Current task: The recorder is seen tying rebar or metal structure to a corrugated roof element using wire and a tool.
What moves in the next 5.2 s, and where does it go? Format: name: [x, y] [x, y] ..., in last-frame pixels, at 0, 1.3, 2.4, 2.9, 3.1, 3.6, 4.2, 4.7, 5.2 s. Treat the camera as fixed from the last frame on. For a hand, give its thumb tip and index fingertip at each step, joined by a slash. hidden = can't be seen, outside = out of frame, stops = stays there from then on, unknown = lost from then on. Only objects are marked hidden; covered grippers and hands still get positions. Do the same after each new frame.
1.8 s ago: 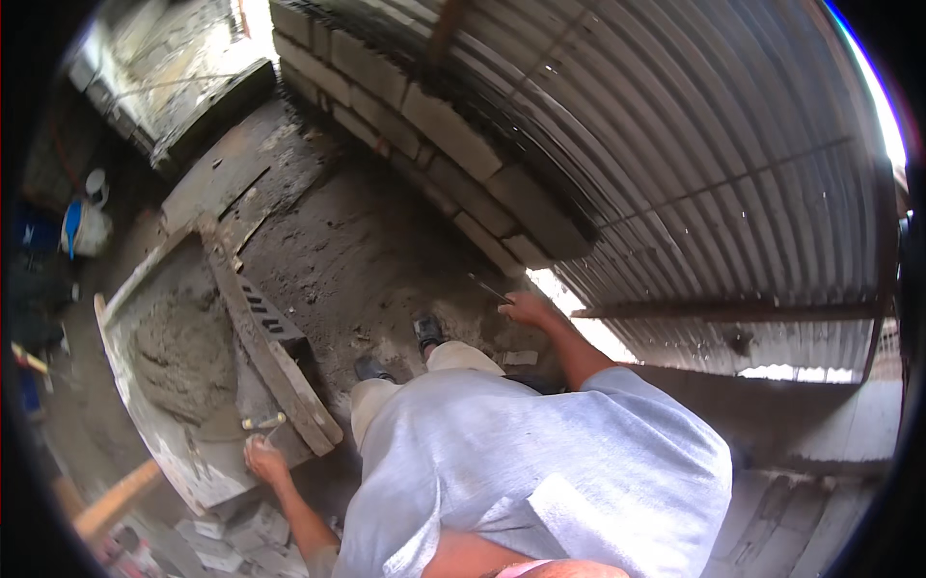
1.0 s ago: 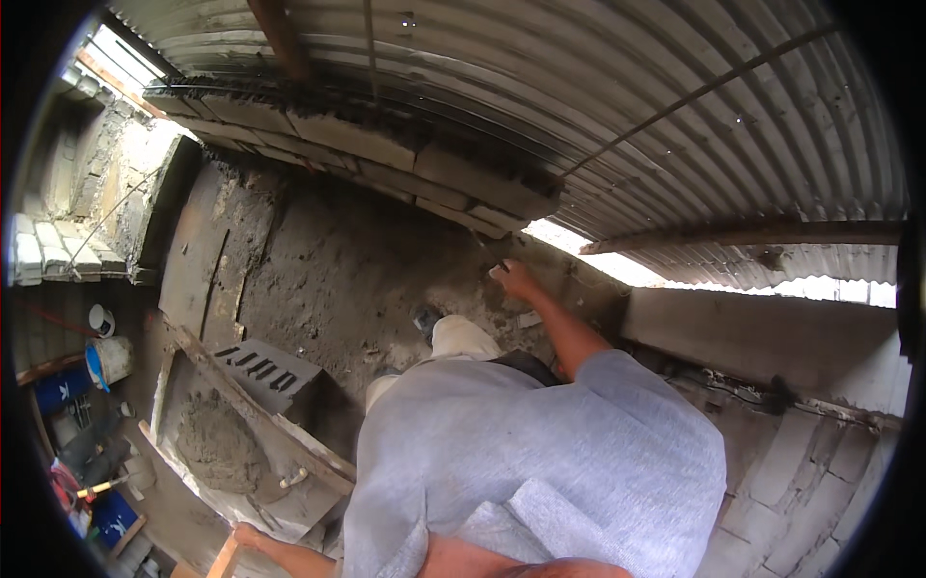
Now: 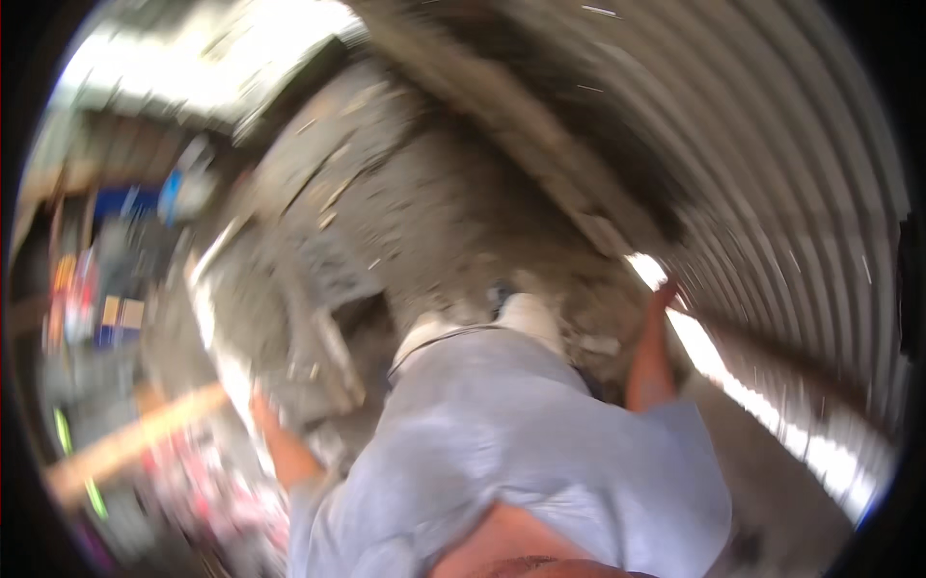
metal rebar tying hook: hidden [293, 328] [291, 322] [329, 296] [409, 265] [590, 288] [650, 287] [632, 261] [651, 248]
short folded tie wire: hidden [280, 350] [265, 378] [316, 287] [393, 265] [575, 299] [629, 284] [610, 268] [628, 254]
left hand: [260, 380]/[265, 377] [288, 356]/[263, 341] [258, 383]/[270, 366] [316, 290]/[316, 282] [378, 271]/[386, 256] [578, 296]/[578, 288] [635, 271]/[629, 267] [601, 265]/[598, 261] [625, 249]/[616, 248]
right hand: [661, 274]/[668, 267] [301, 344]/[308, 347] [296, 341]/[304, 334] [330, 314]/[342, 318] [408, 296]/[417, 299] [581, 304]/[578, 307] [635, 298]/[634, 303] [624, 274]/[631, 281] [637, 258]/[632, 265]

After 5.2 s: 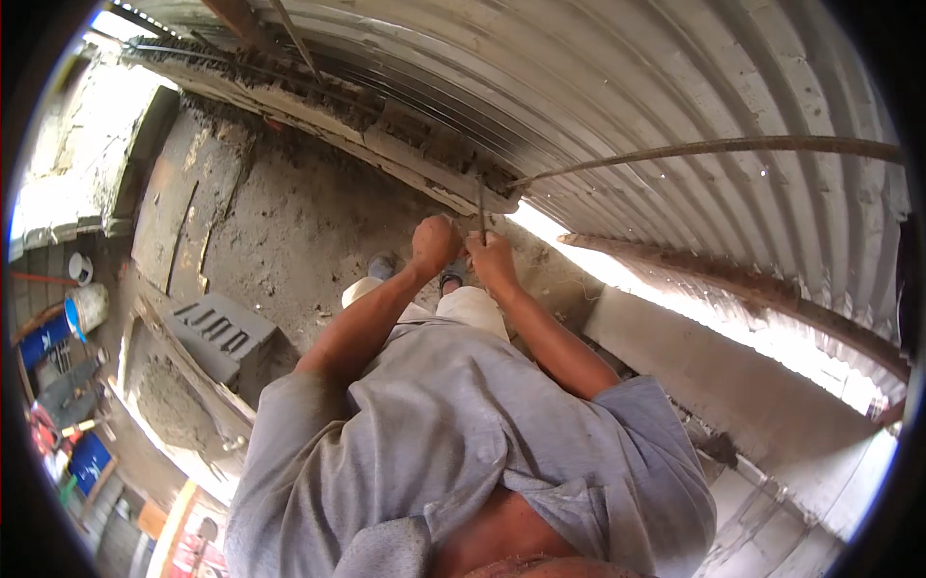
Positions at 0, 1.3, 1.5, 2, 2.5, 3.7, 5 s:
metal rebar tying hook: [482, 217] [524, 167] [518, 167] [529, 171] [537, 189] [536, 241] [493, 229]
short folded tie wire: [460, 231] [458, 192] [479, 187] [501, 191] [505, 190] [519, 190] [496, 205]
left hand: [455, 227]/[448, 229] [466, 204]/[462, 198] [477, 198]/[474, 188] [489, 192]/[488, 190] [492, 194]/[491, 189] [516, 198]/[507, 188] [518, 189]/[497, 191]
right hand: [469, 234]/[467, 241] [519, 180]/[523, 181] [513, 178]/[513, 178] [521, 188]/[528, 188] [526, 189]/[529, 194] [525, 259]/[530, 242] [489, 243]/[495, 235]

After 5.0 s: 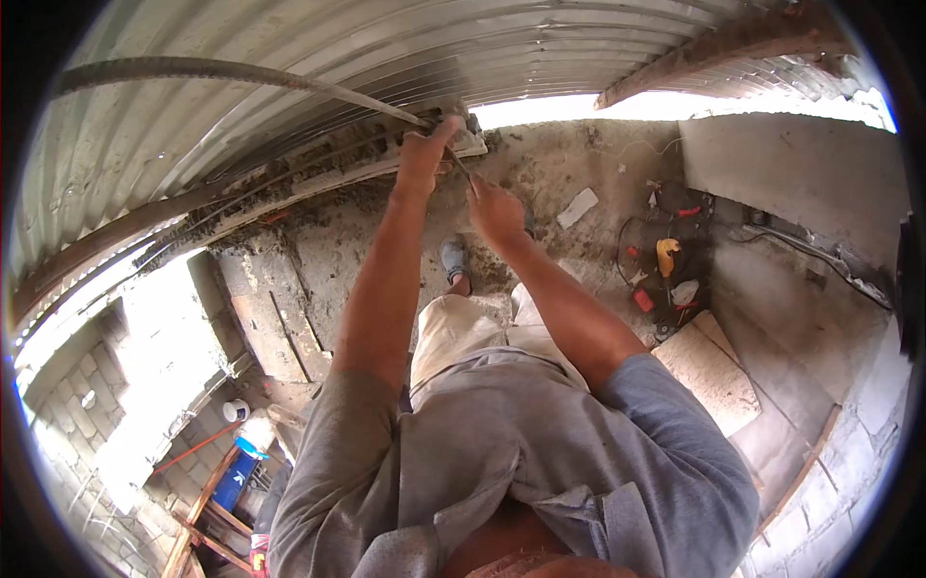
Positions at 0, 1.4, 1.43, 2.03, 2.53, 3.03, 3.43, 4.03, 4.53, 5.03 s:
metal rebar tying hook: [464, 172] [453, 172] [455, 169] [498, 140] [505, 147] [506, 153] [484, 168] [476, 168] [479, 161] [444, 171]
short folded tie wire: [447, 147] [440, 144] [441, 142] [471, 128] [481, 124] [480, 130] [462, 130] [467, 130] [470, 131] [445, 128]
left hand: [451, 116]/[440, 133] [444, 128]/[440, 129] [443, 127]/[440, 128] [448, 128]/[442, 119] [403, 108]/[392, 106] [391, 99]/[365, 84] stops
right hand: [470, 188]/[474, 174] [450, 186]/[451, 188] [453, 184]/[456, 182] [508, 157]/[517, 156] [514, 160]/[523, 164] [508, 172]/[529, 164] [481, 189]/[492, 197] [466, 191]/[473, 197] [472, 178]/[482, 182] [455, 172]/[439, 197]

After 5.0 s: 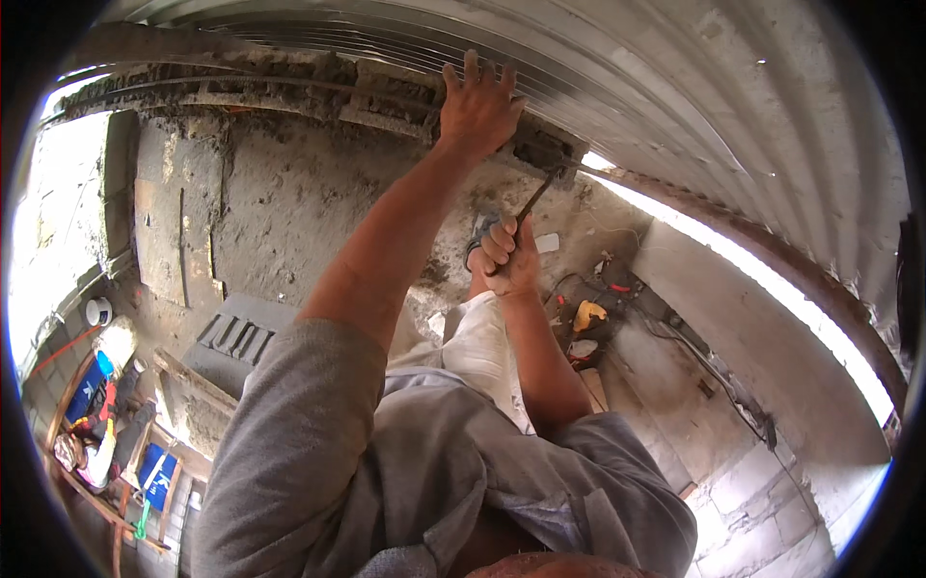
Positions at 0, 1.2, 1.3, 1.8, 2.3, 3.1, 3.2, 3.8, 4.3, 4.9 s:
metal rebar tying hook: [530, 205] [587, 216] [581, 222] [553, 222] [526, 211] [558, 237] [560, 255] [540, 211] [436, 252] [312, 274]
left hand: [521, 94]/[507, 60] [523, 95]/[508, 61] [525, 96]/[511, 62] [524, 97]/[512, 60] [519, 94]/[502, 58] [404, 233]/[394, 203] [359, 285]/[349, 263] [337, 432]/[332, 429] [277, 442]/[273, 444] [283, 463]/[284, 462]
right hand: [539, 214]/[511, 227] [587, 241]/[603, 238] [574, 245]/[590, 244] [542, 237]/[535, 254] [520, 215]/[502, 218] [546, 243]/[540, 253] [552, 255]/[549, 263] [540, 226]/[545, 226] [435, 263]/[444, 249] [318, 295]/[335, 281]

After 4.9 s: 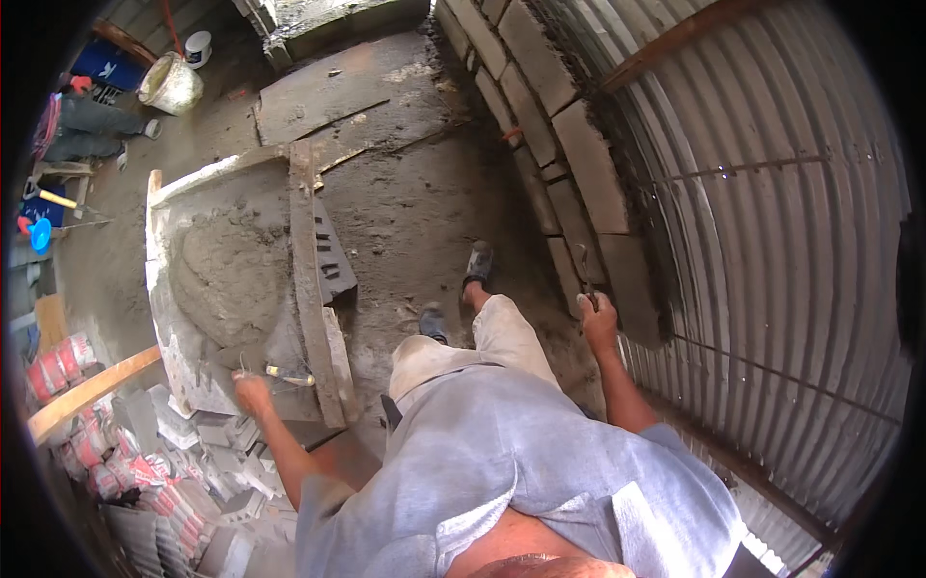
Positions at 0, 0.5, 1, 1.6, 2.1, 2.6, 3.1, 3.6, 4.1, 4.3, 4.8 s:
metal rebar tying hook: [587, 282] [528, 176] [559, 127] [587, 122] [595, 143] [595, 153] [595, 192] [589, 264] [590, 280] [597, 266] [616, 218]
short folded tie wire: [242, 364] hidden hidden [574, 118] [581, 141] [587, 161] [591, 179] [624, 169] [618, 177] [610, 171] [616, 181]
left hand: [248, 367]/[245, 367] [379, 228]/[378, 232] [537, 134]/[533, 133] [578, 92]/[579, 105] [596, 114]/[591, 126] [603, 121]/[595, 128] [589, 177]/[585, 185] [625, 174]/[620, 177] [616, 180]/[610, 180] [612, 175]/[610, 168] [620, 178]/[620, 174]
right hand: [583, 293]/[588, 296] [519, 176]/[515, 183] [554, 124]/[549, 130] [576, 132]/[565, 137] [580, 142]/[569, 154] [581, 152]/[573, 158] [582, 189]/[574, 193] [584, 258]/[575, 258] [583, 276]/[570, 277] [591, 263]/[577, 265] [613, 220]/[606, 216]

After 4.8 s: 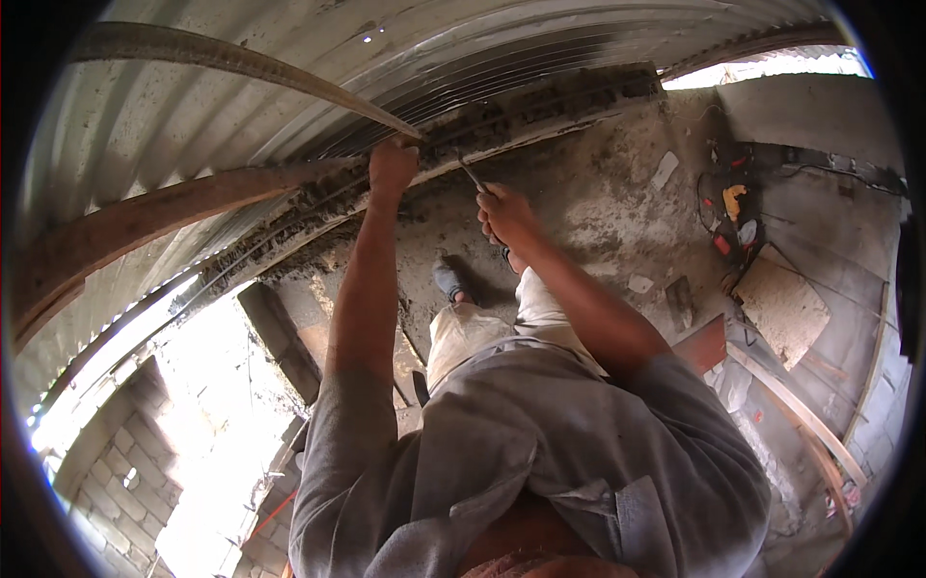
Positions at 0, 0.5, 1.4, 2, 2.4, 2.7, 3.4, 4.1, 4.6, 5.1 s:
metal rebar tying hook: [476, 181] [450, 181] [444, 185] [449, 184] [461, 184] [458, 180] [471, 208] [461, 213] [453, 217] hidden
short folded tie wire: [417, 144] [409, 148] [419, 159] [428, 162] [437, 159] [441, 161] hidden hidden hidden hidden
left hand: [412, 143]/[406, 135] [401, 142]/[399, 135] [401, 148]/[407, 152] [428, 159]/[432, 171] [428, 153]/[447, 163] [429, 150]/[440, 159] [447, 143]/[444, 160] [438, 152]/[432, 159] [451, 165]/[440, 166] [437, 192]/[434, 183]
right hand: [480, 194]/[473, 193] [455, 193]/[453, 190] [447, 192]/[446, 198] [459, 191]/[448, 188] [459, 200]/[456, 190] [463, 200]/[471, 183] [474, 197]/[464, 192] [460, 187]/[471, 200] [445, 198]/[450, 212] [471, 195]/[479, 186]

